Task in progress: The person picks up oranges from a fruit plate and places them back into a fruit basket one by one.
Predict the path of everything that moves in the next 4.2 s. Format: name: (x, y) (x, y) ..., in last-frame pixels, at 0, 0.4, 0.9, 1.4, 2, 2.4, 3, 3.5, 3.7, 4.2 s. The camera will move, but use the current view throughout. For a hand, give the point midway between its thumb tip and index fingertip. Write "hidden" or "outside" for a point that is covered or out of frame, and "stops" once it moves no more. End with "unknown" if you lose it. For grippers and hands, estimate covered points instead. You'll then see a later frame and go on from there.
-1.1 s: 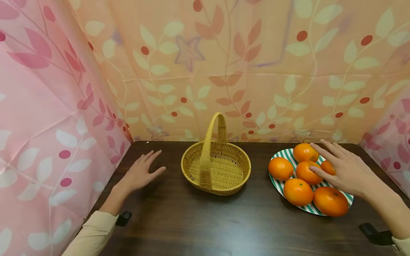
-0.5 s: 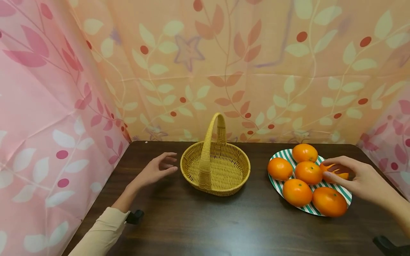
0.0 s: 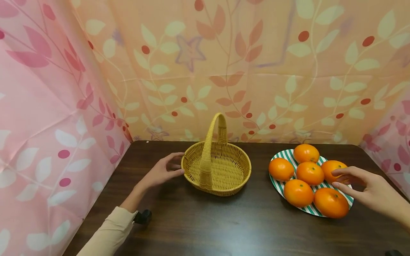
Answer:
orange: (331, 203) (331, 203) (331, 203) (331, 202) (339, 184) (318, 170) (291, 162) (267, 158) (257, 157) (239, 163)
right hand: (336, 182) (335, 190) (335, 198) (333, 202) (341, 182) (321, 169) (293, 161) (269, 156) (257, 154) (239, 160)

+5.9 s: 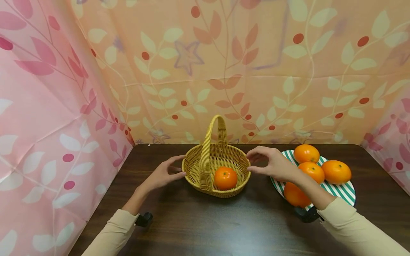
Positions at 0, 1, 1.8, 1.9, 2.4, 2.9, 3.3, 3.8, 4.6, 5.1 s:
orange: (298, 193) (298, 193) (298, 193) (298, 193) (298, 193) (299, 193) (301, 183) (285, 167) (255, 155) (242, 155)
right hand: (248, 165) (295, 169) (308, 186) (308, 188) (301, 193) (299, 194) (302, 184) (288, 166) (256, 153) (242, 154)

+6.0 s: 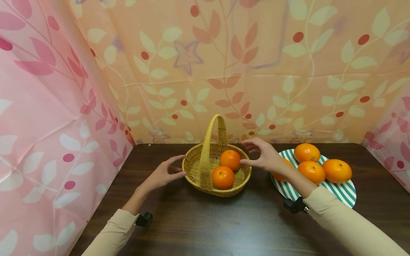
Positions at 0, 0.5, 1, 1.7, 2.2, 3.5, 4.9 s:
orange: (282, 169) (282, 169) (282, 169) (282, 169) (282, 169) (283, 169) (274, 159)
right hand: (242, 154) (263, 159) (279, 161) (283, 163) (281, 164) (279, 168) (272, 157)

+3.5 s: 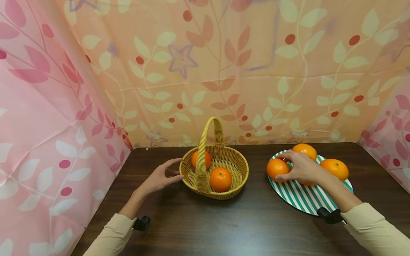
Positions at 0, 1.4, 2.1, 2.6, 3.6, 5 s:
orange: (279, 170) (270, 160) (243, 155) (236, 160) (221, 162) (221, 162)
right hand: (276, 169) (268, 158) (242, 155) (235, 160) (255, 163) (315, 166)

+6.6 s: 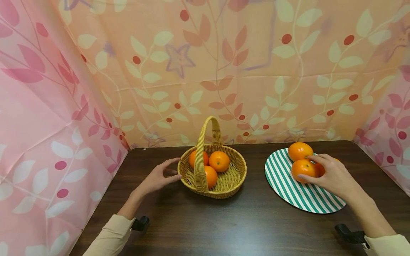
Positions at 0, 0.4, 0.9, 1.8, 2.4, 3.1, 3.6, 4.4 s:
orange: (304, 171) (304, 171) (305, 172) (304, 170) (287, 156) (248, 155) (238, 160) (233, 167)
right hand: (305, 169) (305, 169) (300, 168) (301, 168) (283, 154) (245, 153) (235, 159) (230, 167)

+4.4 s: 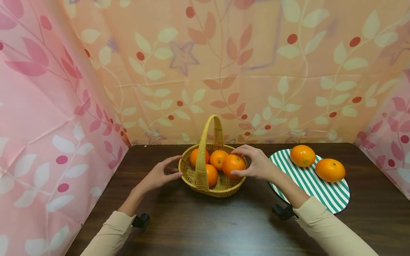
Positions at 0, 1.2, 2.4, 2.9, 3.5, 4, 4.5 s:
orange: (234, 166) (230, 176) stops
orange: (331, 170) (331, 170) (331, 170) (331, 171) (329, 154) (296, 146) (261, 148)
right hand: (231, 166) (294, 160) (337, 164) (334, 169) (331, 154) (297, 144) (261, 147)

